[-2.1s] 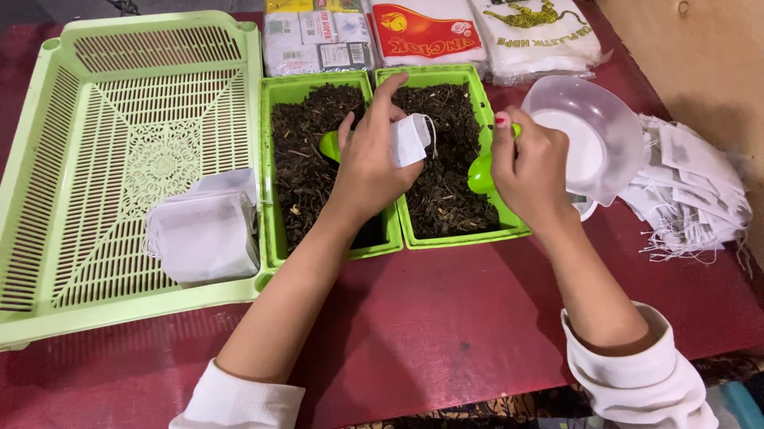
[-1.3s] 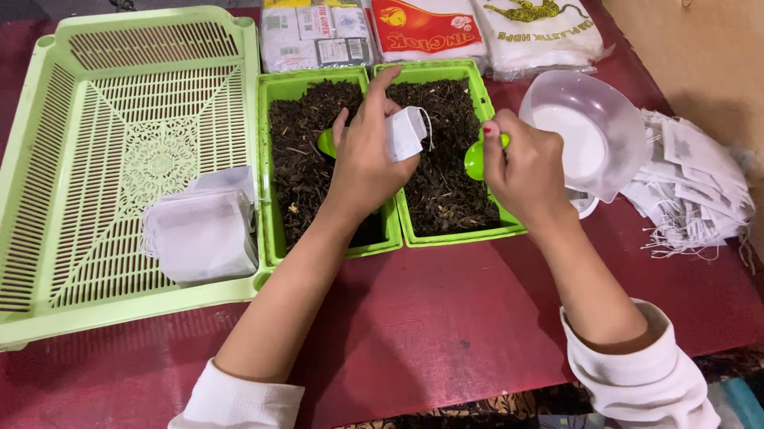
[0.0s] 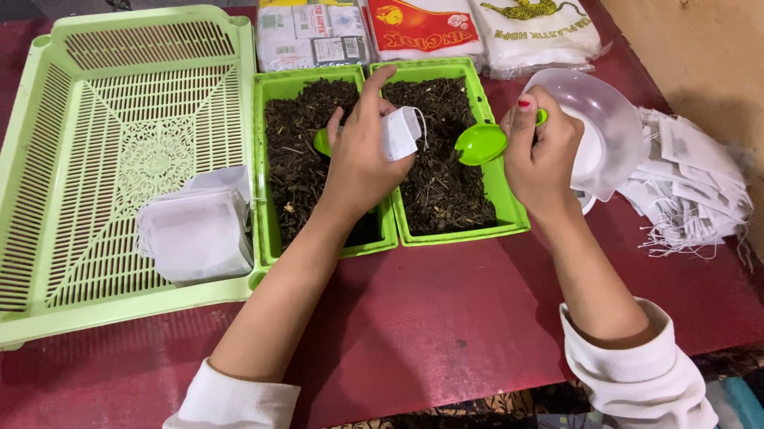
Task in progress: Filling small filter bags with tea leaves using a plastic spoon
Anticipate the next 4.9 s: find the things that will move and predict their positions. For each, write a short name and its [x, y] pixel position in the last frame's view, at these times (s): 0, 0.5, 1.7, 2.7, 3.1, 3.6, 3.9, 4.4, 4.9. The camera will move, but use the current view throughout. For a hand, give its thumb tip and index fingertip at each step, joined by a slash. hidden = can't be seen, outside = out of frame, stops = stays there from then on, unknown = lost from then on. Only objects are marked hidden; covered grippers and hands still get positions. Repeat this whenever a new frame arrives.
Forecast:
green plastic spoon: [499, 137] [488, 152] [499, 138] [503, 124] [499, 128] [504, 127] [511, 115] [493, 123] [454, 131]
left hand: [403, 156]/[392, 73] [403, 155]/[392, 76] [401, 155]/[391, 74] [401, 154]/[391, 74] [402, 155]/[392, 76] [403, 156]/[392, 75] [406, 165]/[399, 77] stops
right hand: [525, 97]/[513, 131] [494, 122]/[487, 132] [532, 89]/[518, 127] [537, 83]/[521, 117] [543, 80]/[523, 115] [549, 78]/[528, 110] [576, 80]/[551, 106] [541, 111]/[517, 125] [463, 174]/[464, 167]

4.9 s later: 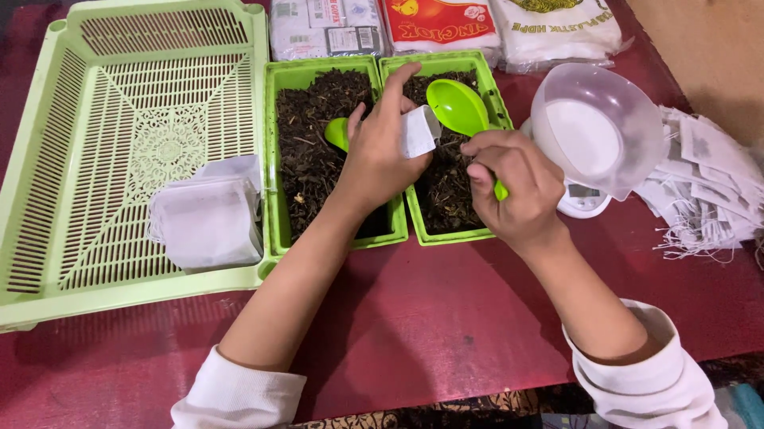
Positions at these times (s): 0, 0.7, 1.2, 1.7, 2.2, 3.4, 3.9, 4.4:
green plastic spoon: [470, 125] [481, 96] [494, 113] [495, 114] [488, 122] [509, 126] [513, 120] [519, 105]
white drawstring filter bag: [417, 132] [408, 120] stops
left hand: [420, 157]/[417, 68] [416, 143]/[397, 55] stops
right hand: [478, 169]/[478, 162] [488, 120]/[479, 106] [520, 92]/[498, 118] [538, 106]/[505, 116] [529, 101]/[501, 125] [564, 72]/[528, 110] [566, 70]/[531, 109] [567, 75]/[534, 105]

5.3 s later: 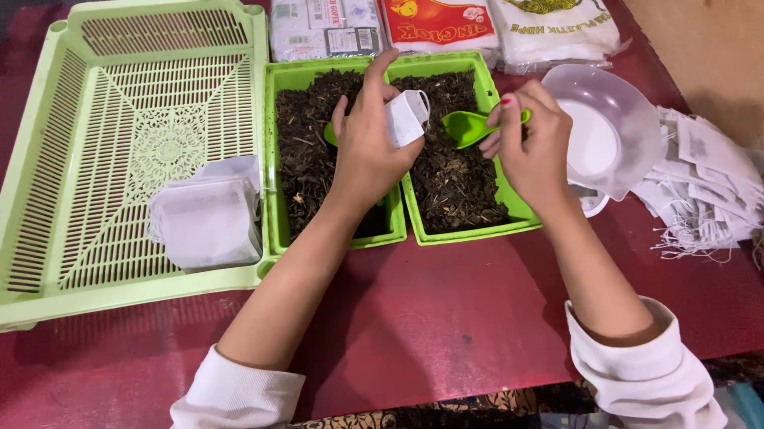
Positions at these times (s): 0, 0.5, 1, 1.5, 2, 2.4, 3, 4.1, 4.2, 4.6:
green plastic spoon: [482, 125] [513, 112] [514, 109] [518, 108] [516, 112] [494, 127] [443, 130] [486, 105] [485, 111] [461, 121]
white drawstring filter bag: [405, 118] [404, 118] [406, 118] [407, 119] [411, 128] [418, 138] [411, 123] [399, 129] [398, 133] [387, 128]
left hand: [415, 141]/[393, 57] [413, 142]/[392, 55] [415, 143]/[394, 56] [417, 145]/[396, 59] [419, 151]/[409, 69] [419, 163]/[422, 79] [431, 147]/[420, 60] [398, 139]/[428, 42] [393, 138]/[430, 38] [374, 118]/[428, 45]
right hand: [509, 98]/[490, 125] [563, 74]/[527, 107] [571, 70]/[534, 104] [585, 64]/[546, 98] [583, 63]/[540, 103] [552, 93]/[518, 119] [465, 160]/[443, 152] [447, 152]/[447, 126] [434, 158]/[443, 134] [418, 174]/[424, 149]

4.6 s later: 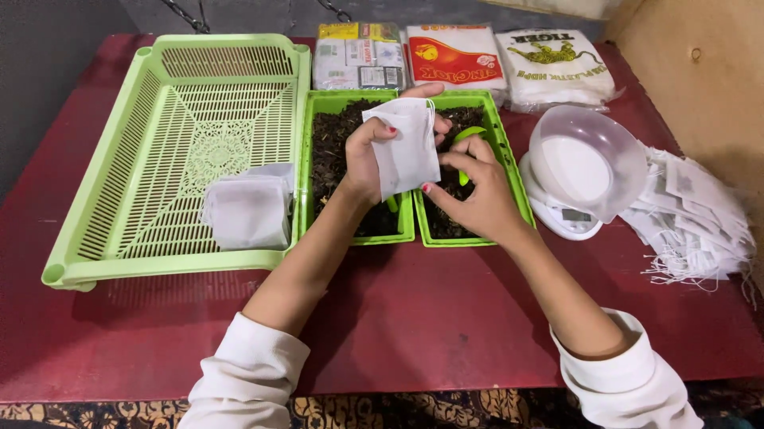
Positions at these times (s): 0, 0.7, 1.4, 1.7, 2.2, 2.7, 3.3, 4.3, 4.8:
green plastic spoon: [466, 144] [457, 147] [502, 130] [504, 127] [528, 126] [534, 124] [504, 133] [481, 174] [479, 171]
white drawstring filter bag: [403, 145] [405, 148] [444, 119] [444, 112] [464, 115] [465, 114] [440, 126] [444, 169] [433, 160]
left hand: [393, 135]/[442, 83] [395, 137]/[443, 80] [455, 163]/[460, 132] [455, 153]/[456, 133] [456, 179]/[457, 158] [459, 177]/[460, 141] [454, 153]/[452, 128] [460, 177]/[484, 103] [443, 165]/[472, 90]
right hand: [427, 186]/[434, 166] [416, 189]/[423, 178] [458, 159]/[471, 154] [472, 149]/[480, 146] [496, 141]/[498, 148] [496, 137]/[500, 142] [473, 145]/[479, 142] [456, 171]/[451, 180] [456, 168]/[450, 164]

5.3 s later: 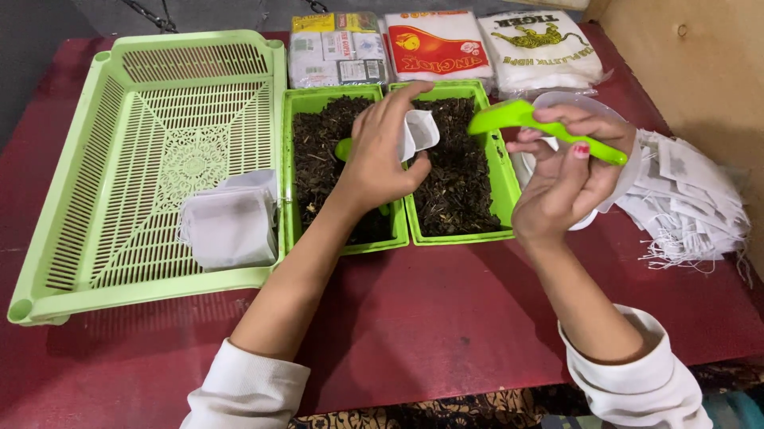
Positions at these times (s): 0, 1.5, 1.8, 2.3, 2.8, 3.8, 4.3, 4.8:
green plastic spoon: [540, 123] [466, 163] [463, 159] [480, 137] [471, 141] [482, 121] [487, 128] [493, 117]
white drawstring filter bag: [414, 135] [401, 160] [402, 166] [423, 153] [422, 160] [399, 145] stops
left hand: [420, 160]/[430, 87] [392, 188]/[414, 116] [393, 201]/[423, 131] [421, 181]/[451, 116] [450, 180]/[461, 92] [398, 172]/[424, 89] [402, 162]/[418, 87] [404, 162]/[413, 90]
right hand: [578, 141]/[580, 135] [492, 133]/[478, 152] [491, 123]/[479, 145] [526, 119]/[502, 125] [538, 143]/[505, 131] [493, 124]/[487, 118] [514, 116]/[496, 121] [520, 109]/[508, 113]

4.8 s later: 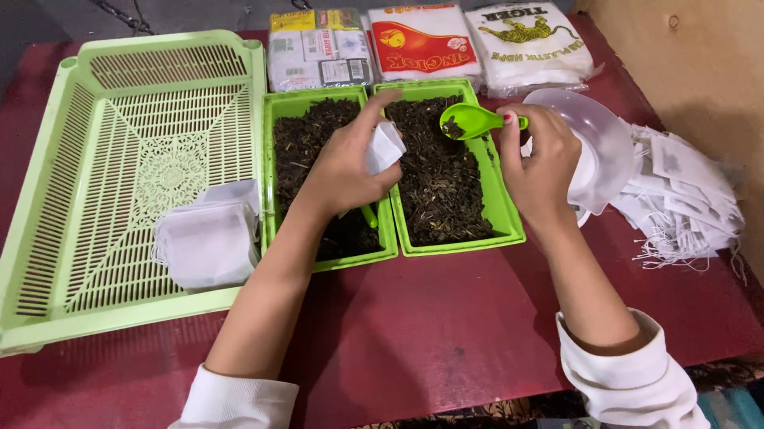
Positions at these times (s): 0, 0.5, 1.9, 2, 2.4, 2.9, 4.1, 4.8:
green plastic spoon: [485, 120] [457, 115] [484, 118] [484, 116] [489, 114] [496, 109] [452, 138] [457, 130]
white drawstring filter bag: [382, 149] [381, 146] [382, 151] [382, 148] [384, 160] [380, 158] [366, 148] [369, 150]
left hand: [392, 169]/[400, 93] [399, 162]/[393, 79] [406, 164]/[394, 69] [407, 159]/[387, 59] [411, 174]/[416, 121] [405, 167]/[407, 122] [392, 142]/[373, 72] [397, 148]/[376, 73]
right hand: [513, 111]/[500, 115] [483, 140]/[461, 117] [527, 109]/[497, 113] [527, 108]/[499, 111] [538, 109]/[510, 112] [538, 106]/[514, 108] [467, 135]/[465, 138] [460, 137]/[462, 136]

